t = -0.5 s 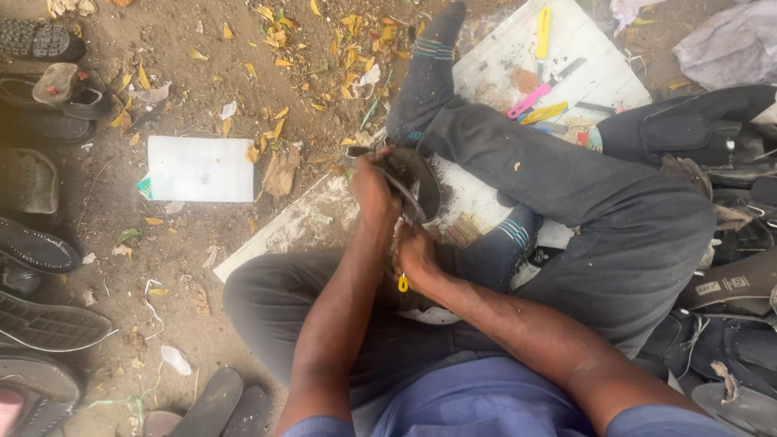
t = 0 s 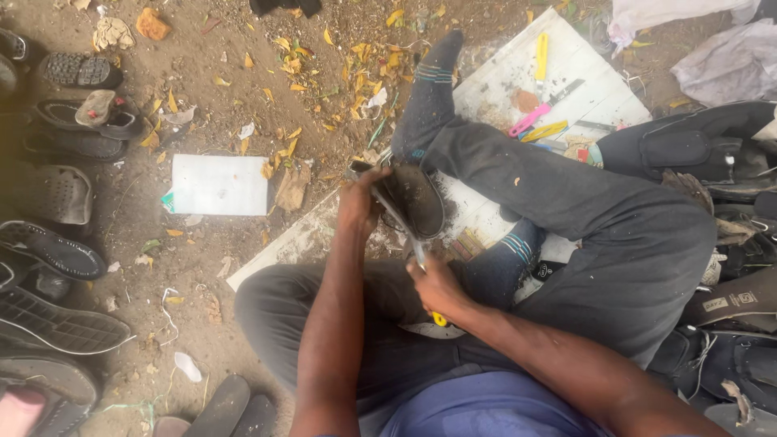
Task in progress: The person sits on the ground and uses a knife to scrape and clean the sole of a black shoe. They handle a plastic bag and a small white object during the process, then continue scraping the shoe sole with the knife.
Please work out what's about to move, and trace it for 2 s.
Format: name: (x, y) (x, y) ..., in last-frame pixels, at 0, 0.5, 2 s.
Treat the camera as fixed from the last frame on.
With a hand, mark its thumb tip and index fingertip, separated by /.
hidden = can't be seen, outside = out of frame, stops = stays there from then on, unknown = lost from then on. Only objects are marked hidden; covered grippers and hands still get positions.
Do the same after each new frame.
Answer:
black shoe: (404, 200) (385, 211) (388, 211)
left hand: (374, 176)/(380, 175) (384, 197)/(351, 188) (373, 216)/(354, 211)
right hand: (412, 263)/(413, 262) (399, 197)/(390, 172) (433, 237)/(423, 210)

